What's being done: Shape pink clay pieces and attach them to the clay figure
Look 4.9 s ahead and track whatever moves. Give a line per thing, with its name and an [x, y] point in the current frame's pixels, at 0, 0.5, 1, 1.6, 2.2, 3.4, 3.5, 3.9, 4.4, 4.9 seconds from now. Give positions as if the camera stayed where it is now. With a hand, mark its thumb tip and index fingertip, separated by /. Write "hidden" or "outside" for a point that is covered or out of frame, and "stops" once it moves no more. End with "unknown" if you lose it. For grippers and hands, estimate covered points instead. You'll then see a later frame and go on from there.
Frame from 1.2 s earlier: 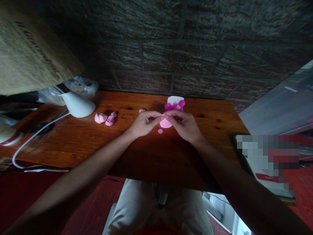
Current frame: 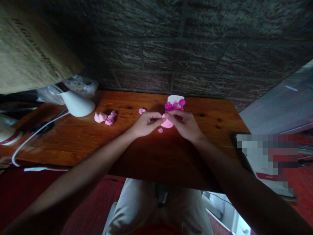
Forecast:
flattened pink clay piece: [167, 121] [165, 121] [166, 120] [164, 119] [165, 116] [171, 111] [168, 111] [168, 110] [167, 111] [166, 112]
left hand: [166, 120]/[162, 127] [167, 117]/[163, 124] [170, 119]/[166, 128] [167, 118]/[165, 127] [165, 115]/[162, 126] [162, 109]/[163, 112] [163, 109]/[165, 112] [162, 108]/[165, 111] stops
right hand: [164, 115]/[162, 117] [165, 114]/[162, 116] [165, 113]/[163, 113] [163, 116]/[160, 117] [165, 114]/[162, 116] [172, 111]/[170, 108] [170, 113]/[167, 109] [173, 110]/[169, 107] [168, 111]/[165, 108] [166, 113]/[164, 108]

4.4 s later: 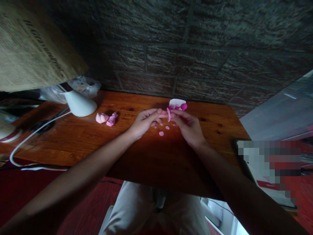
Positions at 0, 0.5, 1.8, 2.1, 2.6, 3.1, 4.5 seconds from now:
left hand: [164, 111]/[168, 114] [164, 111]/[169, 114] [164, 115]/[161, 112] [164, 118]/[164, 112] [163, 113]/[164, 110] [165, 116]/[166, 111] [166, 116]/[165, 115]
right hand: [170, 115]/[168, 111] [168, 117]/[166, 112] [165, 123]/[164, 113] [166, 121]/[166, 113] [169, 116]/[168, 111] [175, 112]/[170, 112] [168, 116]/[162, 117]

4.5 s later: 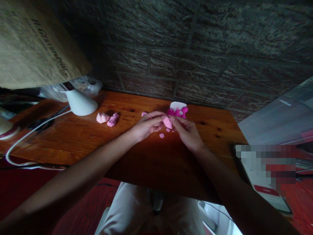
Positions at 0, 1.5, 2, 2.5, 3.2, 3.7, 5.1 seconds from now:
left hand: [168, 118]/[167, 117] [169, 125]/[170, 116] [170, 125]/[169, 118] [169, 122]/[170, 118] [168, 122]/[164, 118] [169, 125]/[167, 119] [169, 123]/[168, 129]
right hand: [170, 118]/[164, 119] [172, 120]/[173, 114] [170, 122]/[171, 115] [172, 120]/[174, 113] [173, 118]/[172, 117] [172, 118]/[169, 124] [171, 122]/[168, 121]

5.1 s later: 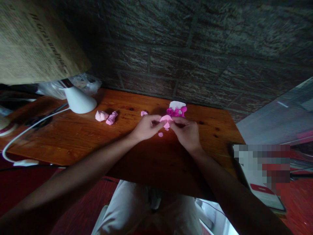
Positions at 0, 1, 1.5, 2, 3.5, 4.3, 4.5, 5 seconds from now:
left hand: [167, 123]/[167, 128] [166, 122]/[168, 119] [166, 125]/[167, 127] [165, 123]/[167, 123] [165, 122]/[165, 126] [165, 123]/[160, 130] [164, 123]/[158, 131] [166, 121]/[164, 124]

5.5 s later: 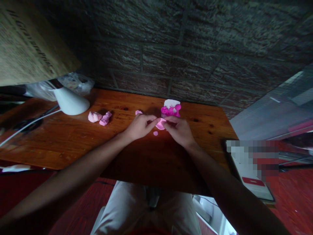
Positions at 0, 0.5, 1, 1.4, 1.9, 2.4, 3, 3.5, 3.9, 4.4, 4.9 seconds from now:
left hand: [160, 119]/[156, 127] [158, 121]/[159, 125] [160, 119]/[161, 123] [164, 126]/[164, 128] [159, 121]/[163, 119] [157, 122]/[161, 119] [158, 120]/[160, 122] [159, 122]/[162, 123] [160, 125]/[159, 125] [159, 122]/[163, 123] [160, 123]/[162, 122]

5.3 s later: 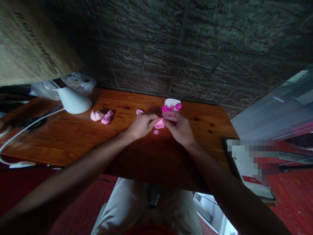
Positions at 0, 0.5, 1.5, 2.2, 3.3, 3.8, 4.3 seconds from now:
flattened pink clay piece: [159, 123] [160, 122] [164, 120] stops
left hand: [159, 119]/[158, 125] [160, 123]/[157, 128] [165, 120]/[166, 120] [161, 122]/[164, 119] [163, 128]/[164, 129] [165, 128]/[164, 129] [163, 120]/[163, 116]

